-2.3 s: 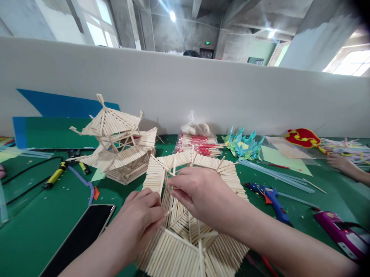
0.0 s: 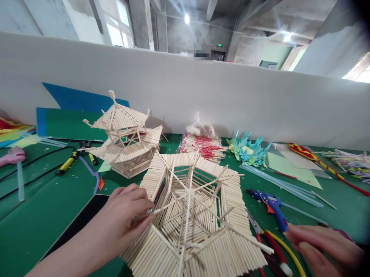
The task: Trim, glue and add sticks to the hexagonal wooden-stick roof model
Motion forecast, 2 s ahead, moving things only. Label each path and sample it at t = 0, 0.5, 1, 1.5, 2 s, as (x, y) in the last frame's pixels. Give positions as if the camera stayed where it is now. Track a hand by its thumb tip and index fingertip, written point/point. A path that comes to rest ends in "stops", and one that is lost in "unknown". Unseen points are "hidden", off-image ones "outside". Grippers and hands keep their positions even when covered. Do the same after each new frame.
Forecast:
hexagonal wooden-stick roof model: (192, 212) (191, 212) (191, 214) (185, 220) (185, 215)
thin wooden stick: (163, 208) (166, 206) (166, 207) (154, 214) (151, 214)
left hand: (155, 213)/(151, 221) (161, 208)/(158, 217) (159, 209)/(154, 222) (150, 217)/(150, 223) (143, 213)/(145, 224)

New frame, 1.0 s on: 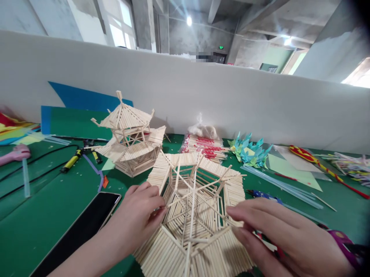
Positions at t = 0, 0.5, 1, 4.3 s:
hexagonal wooden-stick roof model: (195, 212) (188, 217) (188, 212) (196, 207)
red and yellow scissors: (269, 246) (269, 246) (269, 246) (278, 239)
thin wooden stick: (171, 205) (160, 211) (157, 211) hidden
left hand: (165, 206)/(160, 218) (157, 213)/(157, 220) (150, 209)/(152, 220) unknown
right hand: (234, 228)/(218, 214) (189, 198)/(187, 204) (175, 206)/(172, 206) (291, 247)/(290, 244)

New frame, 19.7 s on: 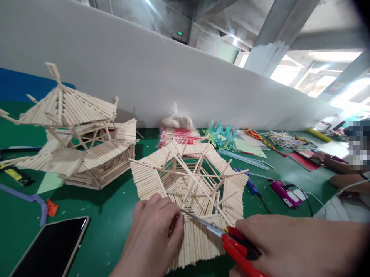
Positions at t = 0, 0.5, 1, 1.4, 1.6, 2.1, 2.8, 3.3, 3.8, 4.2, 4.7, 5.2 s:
hexagonal wooden-stick roof model: (190, 196) (187, 193) (183, 190) (182, 190) (181, 190) (181, 190) (175, 187) (176, 185) stops
red and yellow scissors: (229, 239) (229, 237) (228, 236) (227, 227) (227, 225) (226, 224) (225, 223) (224, 220) (222, 220) (223, 218) (222, 218) (222, 215)
thin wooden stick: (184, 203) (183, 202) (182, 200) (182, 200) (182, 199) (181, 199) stops

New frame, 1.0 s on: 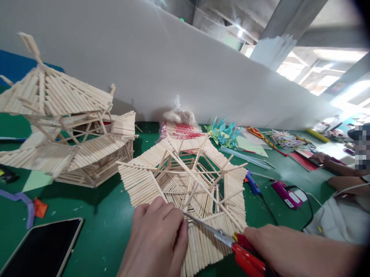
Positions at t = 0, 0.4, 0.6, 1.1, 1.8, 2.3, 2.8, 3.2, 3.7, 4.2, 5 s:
hexagonal wooden-stick roof model: (188, 194) (187, 194) (186, 193) (186, 194) (180, 190) (181, 188) (182, 188) (181, 188) (182, 188) stops
red and yellow scissors: (237, 245) (237, 236) (237, 233) (237, 233) (236, 233) (237, 232) (235, 232) (235, 228) (234, 229) (236, 226) (236, 234)
left hand: (183, 220)/(181, 238) (185, 219)/(182, 238) (186, 220)/(181, 237) (185, 220)/(181, 236) (187, 222)/(179, 238) (186, 222)/(179, 235) (185, 223)/(181, 233) (184, 224)/(180, 235) (183, 222)/(180, 234) (182, 223)/(179, 235) (183, 227)/(180, 235)
right hand: (260, 270)/(251, 270) (263, 261)/(251, 254) (264, 263)/(251, 249) unknown

